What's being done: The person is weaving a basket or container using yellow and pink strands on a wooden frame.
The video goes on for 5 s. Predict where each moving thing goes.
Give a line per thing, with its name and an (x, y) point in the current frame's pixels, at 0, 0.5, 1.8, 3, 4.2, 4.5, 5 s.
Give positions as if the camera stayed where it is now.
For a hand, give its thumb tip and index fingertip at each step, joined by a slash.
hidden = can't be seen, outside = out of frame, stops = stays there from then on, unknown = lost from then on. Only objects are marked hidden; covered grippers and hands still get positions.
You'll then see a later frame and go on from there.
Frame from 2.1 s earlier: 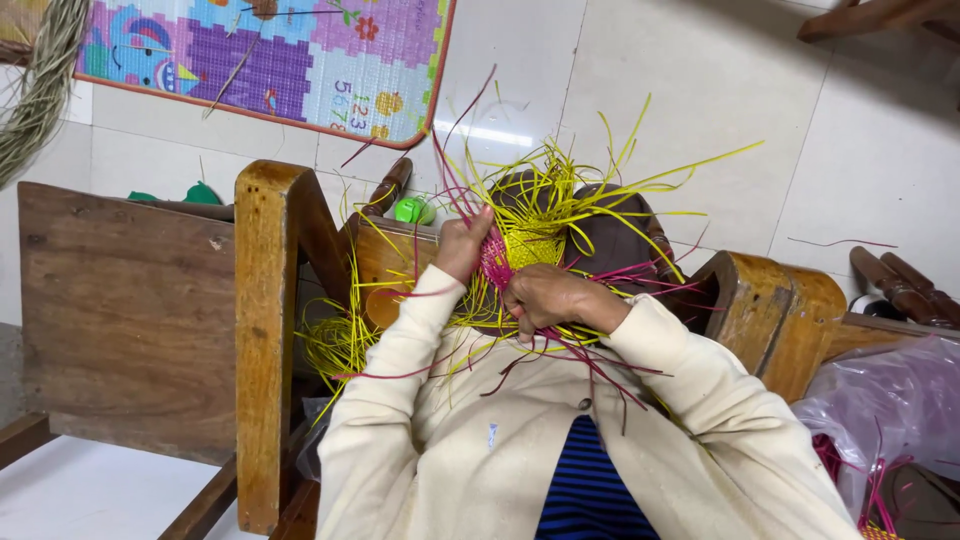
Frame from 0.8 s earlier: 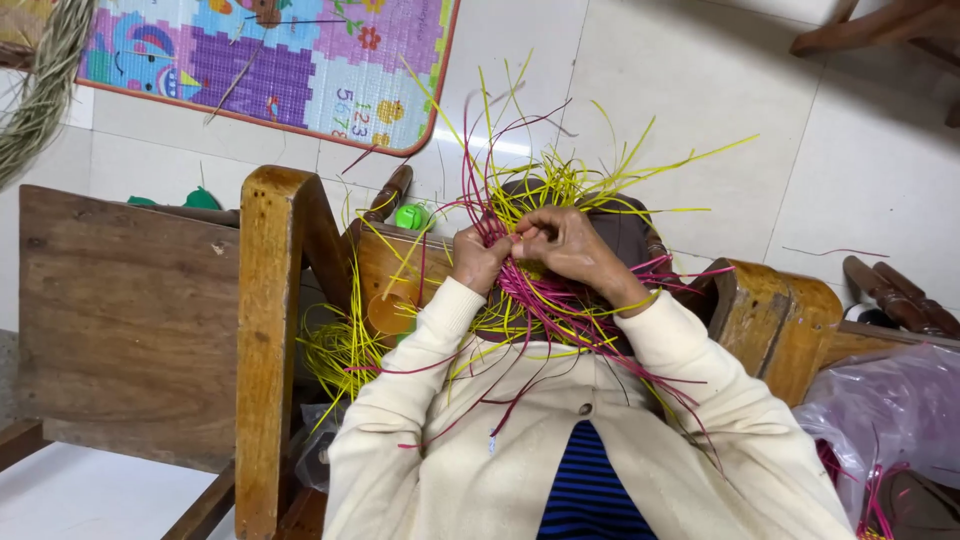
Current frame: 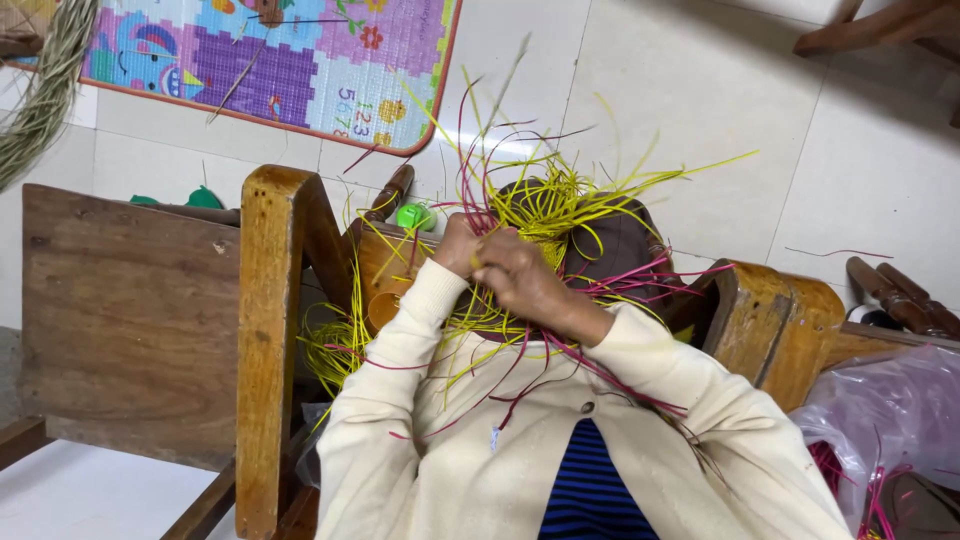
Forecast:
yellow and pink woven basket: (531, 247) (513, 263) (521, 265) (518, 266) (518, 257) (526, 256) (518, 257)
left hand: (502, 237)/(495, 238) (494, 257)/(494, 262) (506, 253)/(510, 261) (508, 245)/(503, 256) (501, 239)/(499, 249) (509, 253)/(507, 251) (508, 237)/(502, 264)
right hand: (476, 267)/(472, 273) (523, 245)/(510, 239) (527, 231)/(521, 234) (516, 237)/(516, 238) (540, 222)/(534, 231) (536, 182)/(524, 195) (535, 252)/(543, 261)

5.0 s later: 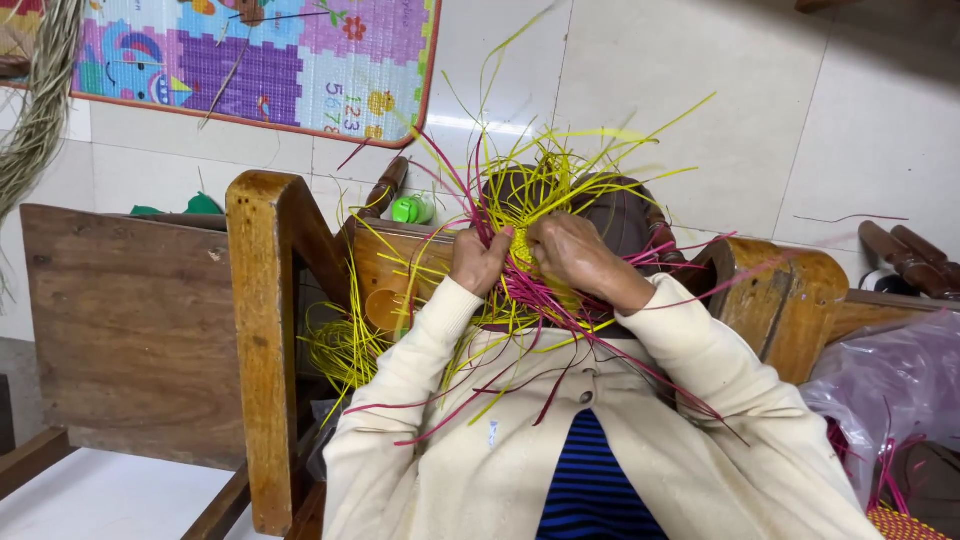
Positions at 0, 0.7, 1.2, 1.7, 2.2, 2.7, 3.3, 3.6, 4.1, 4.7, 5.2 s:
yellow and pink woven basket: (519, 252) (517, 255) (505, 268) (506, 262) (509, 261) (508, 260) (508, 263) (510, 266) (509, 263) (511, 267) (510, 258)
left hand: (508, 232)/(502, 260) (504, 263)/(493, 271) (476, 262)/(478, 264) (470, 266)/(464, 251) (478, 248)/(473, 252) (477, 266)/(476, 267) (467, 260)/(476, 261) (471, 259)/(475, 263) (472, 263)/(479, 269) (477, 266)/(484, 271) (472, 262)/(477, 256)
right hand: (536, 246)/(544, 256) (523, 307)/(533, 306) (503, 243)/(510, 241) (520, 226)/(512, 221) (524, 236)/(516, 236) (512, 231)/(500, 207) (512, 238)/(517, 237) (511, 248)/(494, 222) (518, 246)/(511, 225) (516, 249)/(504, 235) (525, 228)/(498, 210)

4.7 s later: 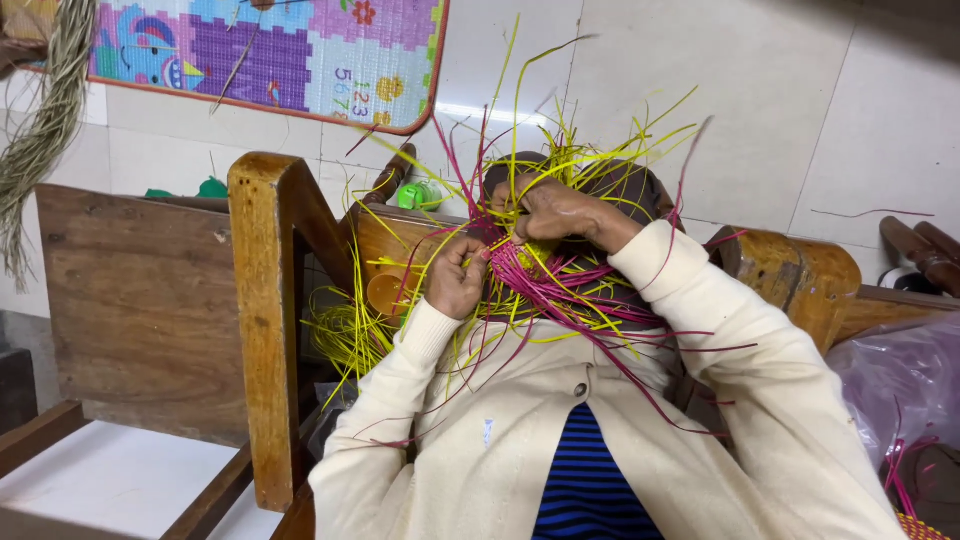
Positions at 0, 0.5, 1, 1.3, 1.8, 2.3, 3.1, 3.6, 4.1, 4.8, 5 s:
left hand: (482, 254)/(489, 259) (477, 250)/(482, 244) (481, 247)/(481, 246) (485, 242)/(482, 236) (478, 249)/(483, 257) (482, 258)/(491, 255) (491, 256)/(497, 254) (494, 248)/(501, 251) (489, 253)/(500, 254) (491, 249)/(500, 247) (500, 248)/(502, 245)
right hand: (520, 237)/(509, 222) (530, 215)/(503, 197) (525, 224)/(532, 218) (526, 228)/(531, 229) (503, 250)/(497, 241) (492, 246)/(481, 236) (504, 264)/(502, 271) (496, 232)/(495, 235) (509, 253)/(508, 257) (500, 239)/(495, 246) (509, 229)/(505, 231)

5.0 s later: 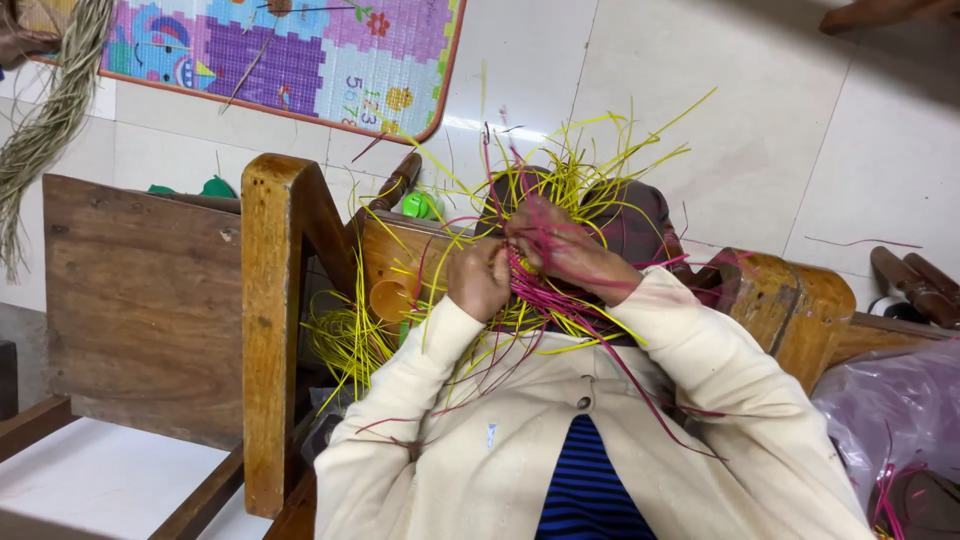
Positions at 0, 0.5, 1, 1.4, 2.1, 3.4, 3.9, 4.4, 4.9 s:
left hand: (502, 254)/(504, 251) (501, 251)/(505, 243) (506, 252)/(515, 247) (513, 249)/(515, 253) (508, 252)/(511, 242) (501, 244)/(508, 245) (505, 248)/(510, 249) (512, 252)/(512, 259) (509, 233)/(516, 235)
right hand: (514, 235)/(509, 236) (505, 222)/(512, 229) (510, 238)/(517, 243) (513, 238)/(510, 231) (511, 243)/(511, 243) (540, 217)/(539, 212) (515, 237)/(516, 240) (518, 227)/(520, 230) (534, 250)/(541, 261)

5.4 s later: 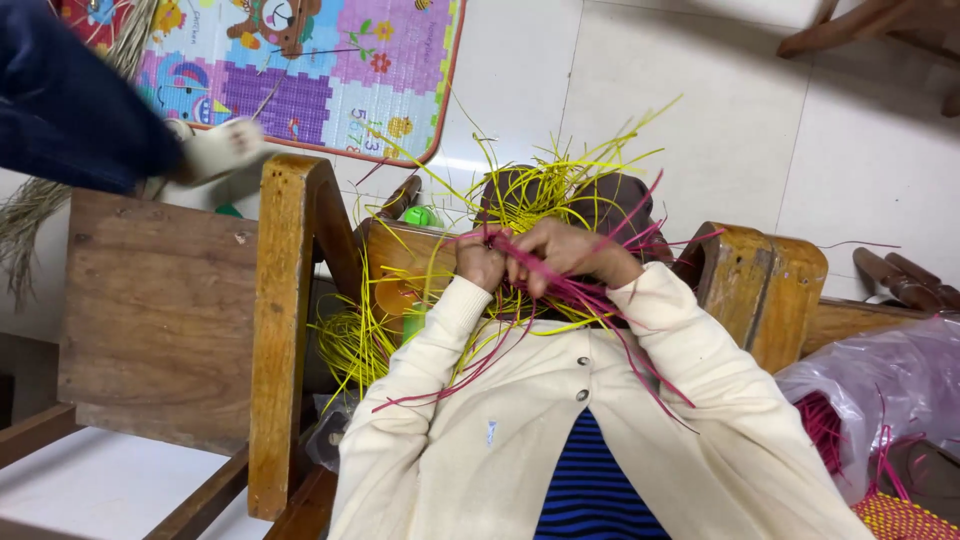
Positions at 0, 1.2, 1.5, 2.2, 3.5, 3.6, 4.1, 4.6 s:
left hand: (507, 239)/(509, 237) (506, 239)/(508, 246) (503, 237)/(506, 245) (503, 239)/(504, 241) (501, 245)/(507, 241) (500, 244)/(505, 239) (498, 248)/(494, 250) (495, 243)/(501, 252)
right hand: (531, 296)/(518, 275) (702, 300)/(658, 292) (738, 236)/(712, 234) (514, 247)/(513, 239) (511, 249)/(507, 245) (501, 255)/(497, 257) (483, 264)/(475, 264) (530, 252)/(524, 242)

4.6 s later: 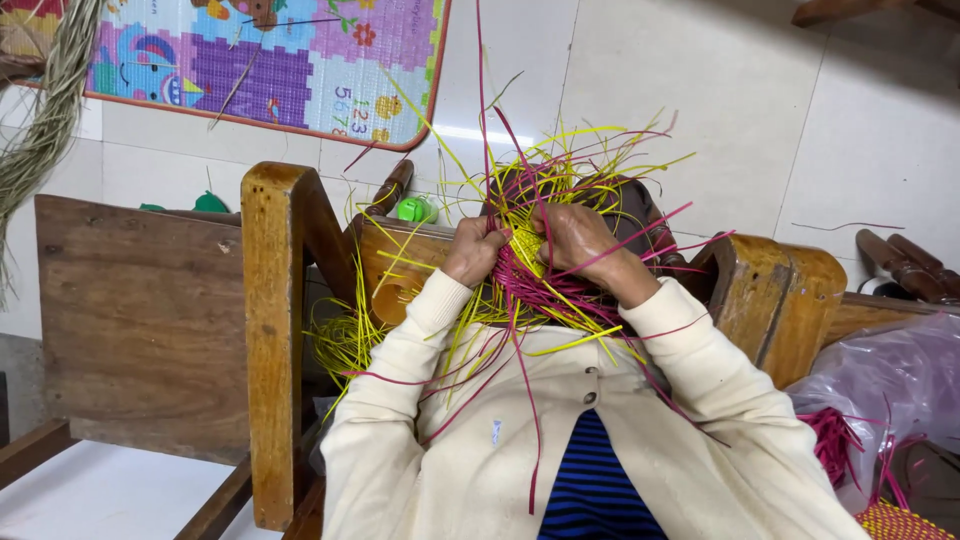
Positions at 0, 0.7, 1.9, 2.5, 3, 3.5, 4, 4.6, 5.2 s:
right hand: (546, 248)/(539, 237) (542, 216)/(530, 214) (547, 247)/(549, 258) (553, 328)/(562, 309) (536, 239)/(529, 225) (534, 244)/(532, 242) (462, 315)/(461, 321) (525, 256)/(506, 255) (515, 245)/(507, 239)

